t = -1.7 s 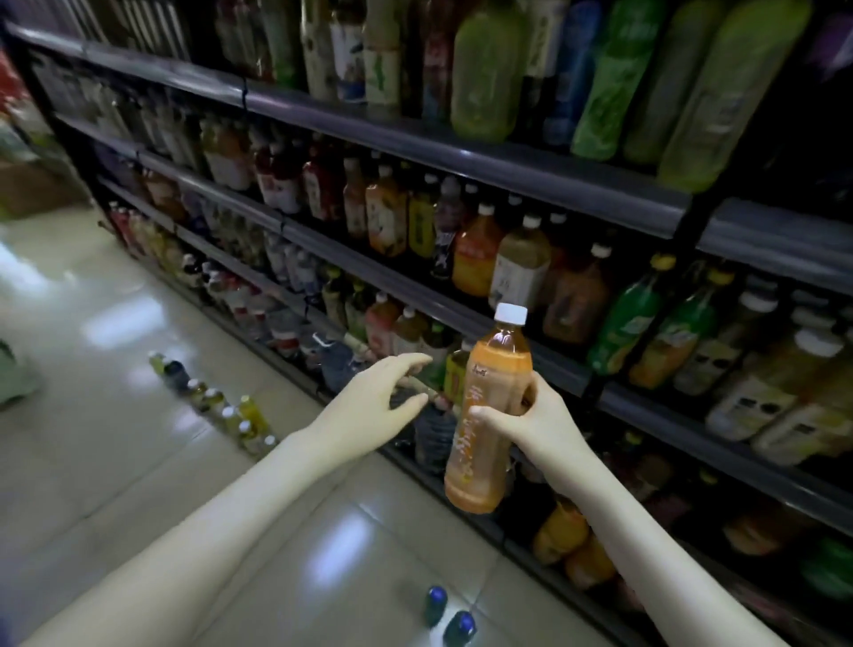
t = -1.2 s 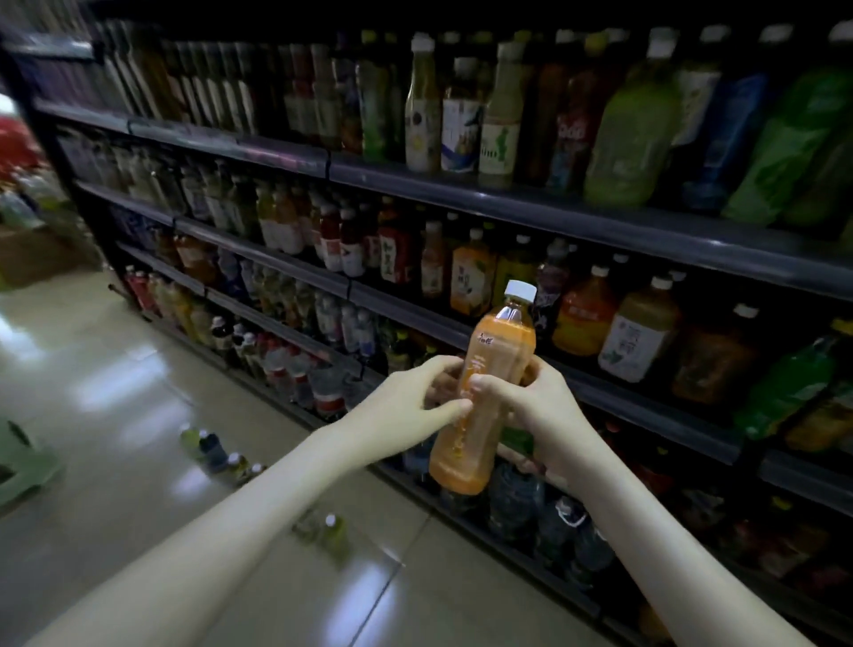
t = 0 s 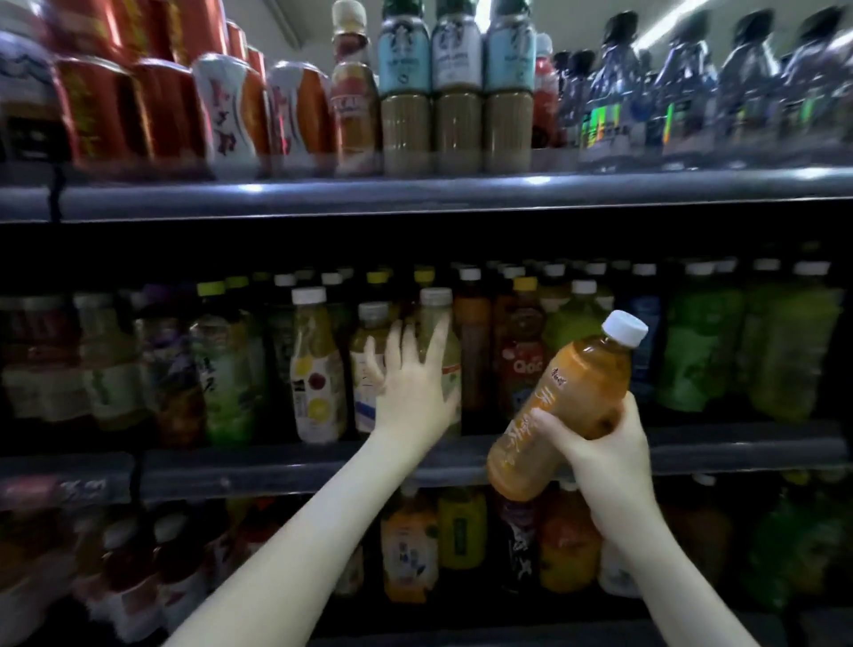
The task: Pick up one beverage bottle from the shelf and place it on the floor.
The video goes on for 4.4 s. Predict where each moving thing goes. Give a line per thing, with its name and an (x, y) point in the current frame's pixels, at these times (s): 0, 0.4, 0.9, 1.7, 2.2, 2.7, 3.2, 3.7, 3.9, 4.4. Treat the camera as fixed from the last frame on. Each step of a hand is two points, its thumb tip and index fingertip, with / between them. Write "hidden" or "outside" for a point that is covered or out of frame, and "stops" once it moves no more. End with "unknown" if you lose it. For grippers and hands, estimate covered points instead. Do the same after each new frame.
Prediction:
orange tea bottle with white cap: (562, 411) (576, 382) (487, 364) (462, 356) hidden hidden hidden hidden hidden hidden
pale green C100 drink bottle: (440, 360) (454, 362) (363, 377) (324, 507) outside outside outside outside outside outside
left hand: (454, 373)/(436, 308) (474, 382)/(433, 333) (398, 391)/(328, 345) (343, 500)/(307, 451) outside outside outside outside outside outside
right hand: (529, 412)/(576, 375) (534, 388)/(601, 351) (455, 367)/(512, 333) (418, 432)/(459, 382) outside outside outside outside outside outside

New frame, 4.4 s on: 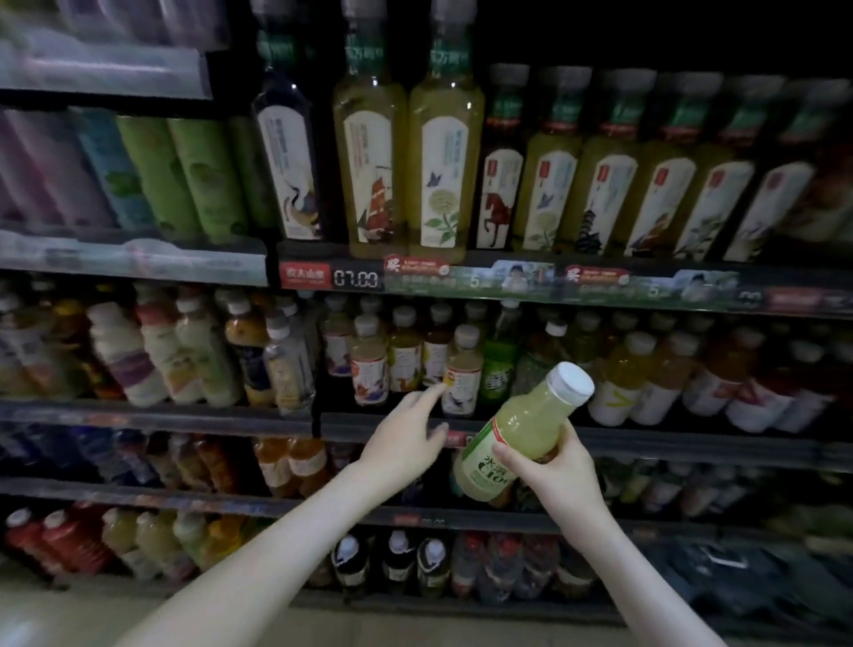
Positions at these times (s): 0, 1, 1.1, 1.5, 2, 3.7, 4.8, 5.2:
pale green C100 drink bottle: (520, 434) (612, 410) (619, 407) (636, 412) (641, 409) outside (405, 599) hidden
bright green soda bottle: (500, 354) (500, 354) (500, 354) (504, 350) (509, 345) outside (376, 616) hidden
left hand: (449, 419)/(451, 374) (468, 371)/(476, 332) (482, 366)/(480, 321) (522, 365)/(517, 317) (505, 378)/(514, 358) outside (421, 497)/(421, 482) (429, 393)/(426, 367)
right hand: (492, 447)/(521, 411) (568, 440)/(598, 410) (573, 441)/(603, 412) (589, 447)/(620, 421) (594, 444)/(625, 420) outside (436, 504)/(433, 469) (430, 374)/(474, 354)

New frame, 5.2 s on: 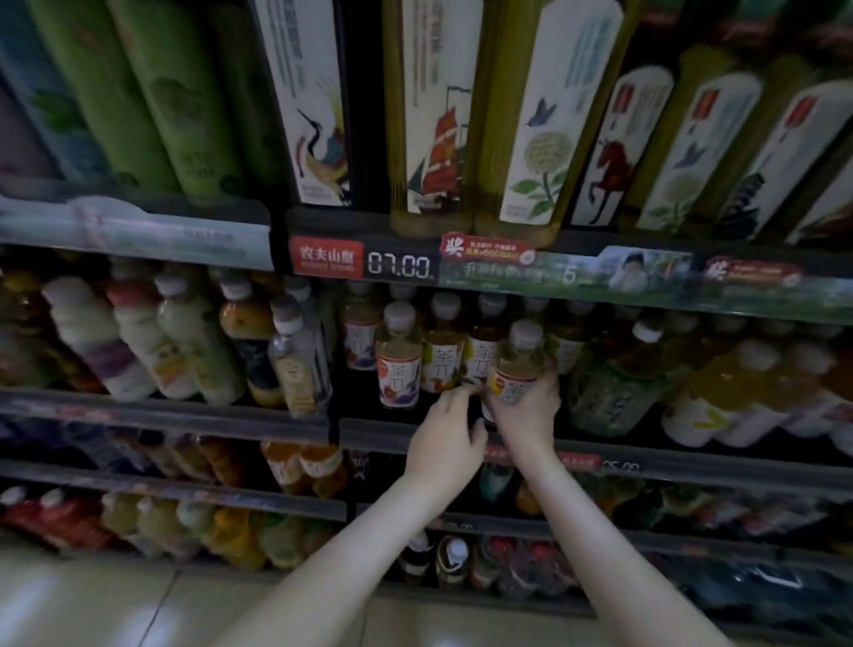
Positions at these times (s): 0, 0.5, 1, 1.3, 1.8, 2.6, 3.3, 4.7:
Tea Pi bottle with white and yellow label: (514, 374) (523, 399) (522, 371) stops
left hand: (482, 412)/(477, 377) (411, 441)/(406, 403) (450, 441)/(445, 404) (595, 457)/(591, 416) outside outside (636, 573)/(623, 523) outside
right hand: (479, 382)/(533, 358) (504, 404)/(556, 390) (510, 384)/(521, 387) (600, 442)/(613, 404) outside outside (675, 567)/(662, 523) outside/(549, 637)

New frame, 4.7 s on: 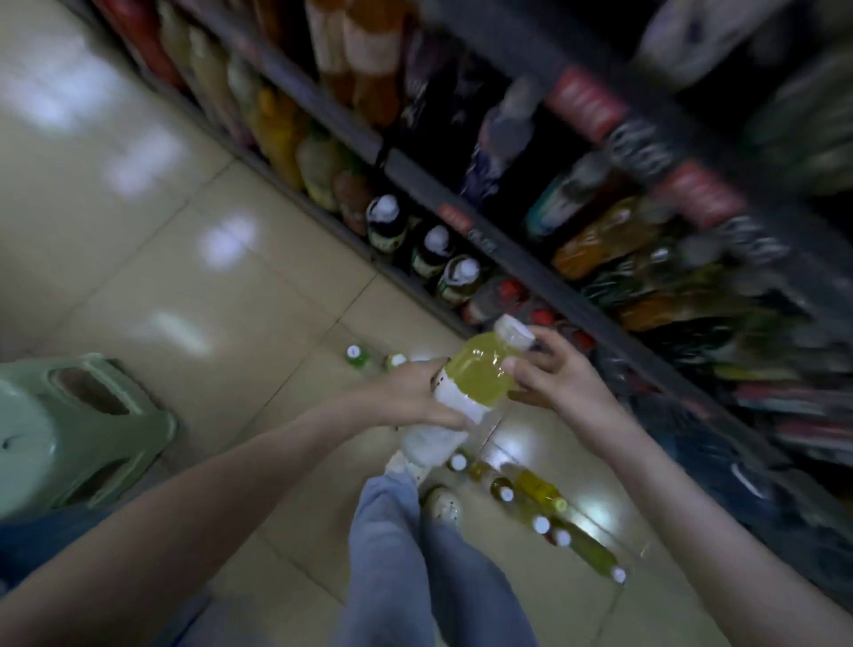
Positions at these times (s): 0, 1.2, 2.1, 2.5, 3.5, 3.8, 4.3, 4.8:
yellow-green vitamin water bottle with white label: (467, 391) outside outside outside outside outside outside hidden
left hand: (474, 429)/(467, 392) outside outside outside unknown
right hand: (491, 361)/(503, 340) outside outside outside outside unknown

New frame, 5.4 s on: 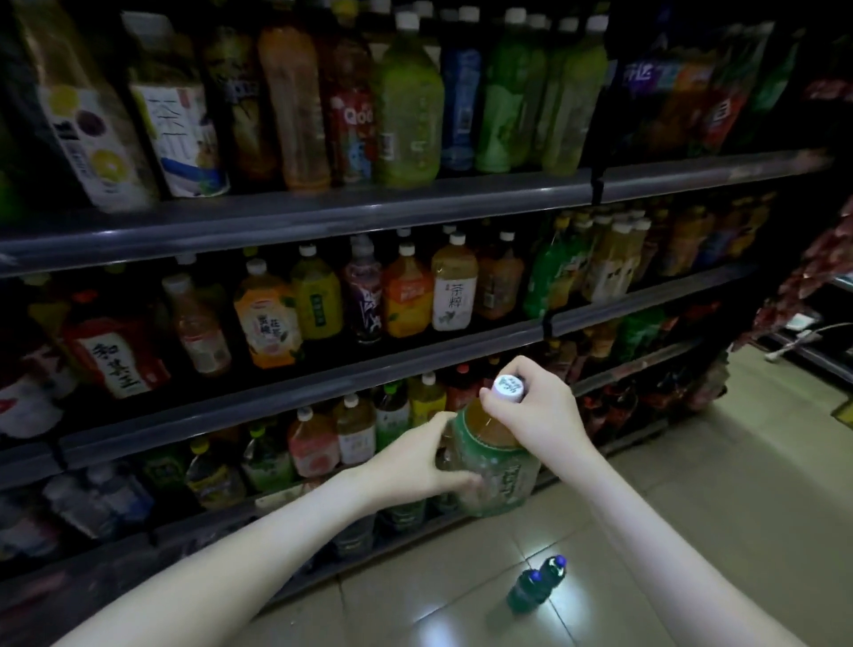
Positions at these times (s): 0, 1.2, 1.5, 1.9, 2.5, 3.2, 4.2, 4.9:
large jasmine tea bottle with green label: (494, 451) (495, 321) (479, 320) (463, 335) (436, 330) (370, 303) (351, 314) hidden
purple sports drink bottle: (364, 291) (364, 291) (351, 300) (351, 315) (352, 302) (285, 327) (224, 536) outside
left hand: (491, 478)/(474, 417) (387, 290)/(382, 253) (382, 306)/(371, 280) (361, 301)/(329, 280) (356, 288)/(332, 270) (280, 301)/(255, 282) (168, 534)/(114, 516) outside
right hand: (482, 390)/(504, 398) (475, 296)/(488, 299) (465, 292)/(480, 297) (445, 309)/(458, 311) (435, 296)/(445, 301) (363, 273)/(372, 274) (211, 546)/(203, 525) outside

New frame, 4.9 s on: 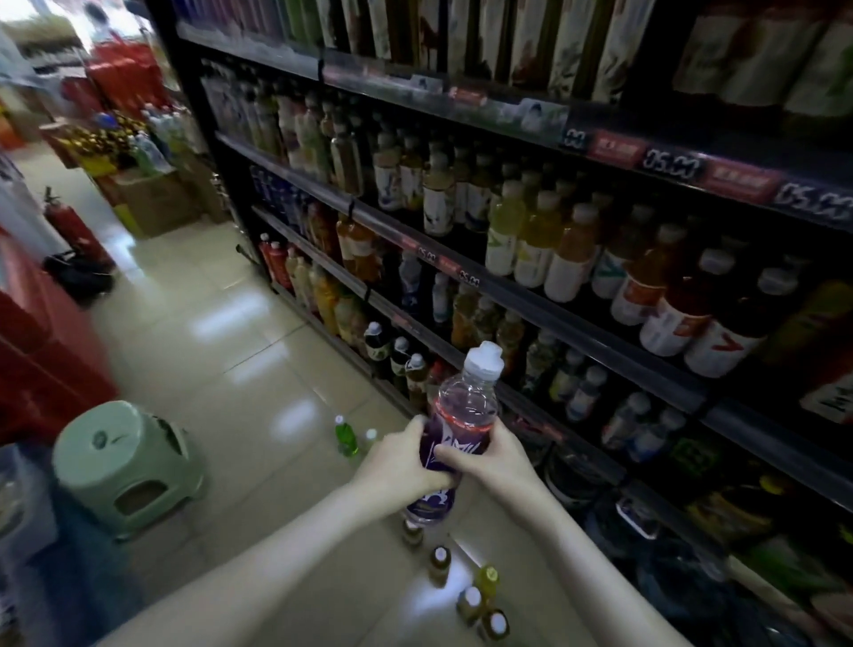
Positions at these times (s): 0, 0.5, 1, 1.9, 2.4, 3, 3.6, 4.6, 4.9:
purple sports drink bottle: (453, 438) (431, 338) (433, 323) (368, 279) (392, 268) (391, 264) (391, 264) hidden hidden
small clear bottle with teal label: (441, 299) (441, 299) (441, 299) (441, 299) (441, 299) (441, 299) (433, 301) (612, 486) (655, 516)
left hand: (461, 477)/(439, 435) (399, 352)/(402, 347) (414, 323)/(416, 306) (368, 292)/(367, 270) (394, 283)/(385, 268) (390, 306)/(391, 291) (410, 310)/(415, 288) (594, 490)/(605, 463) (623, 442)/(625, 401)
right hand: (436, 453)/(449, 412) (419, 349)/(435, 334) (416, 325)/(446, 322) (357, 294)/(382, 280) (404, 288)/(416, 289) (408, 306)/(428, 294) (424, 302)/(441, 297) (587, 480)/(614, 478) (637, 510)/(673, 510)

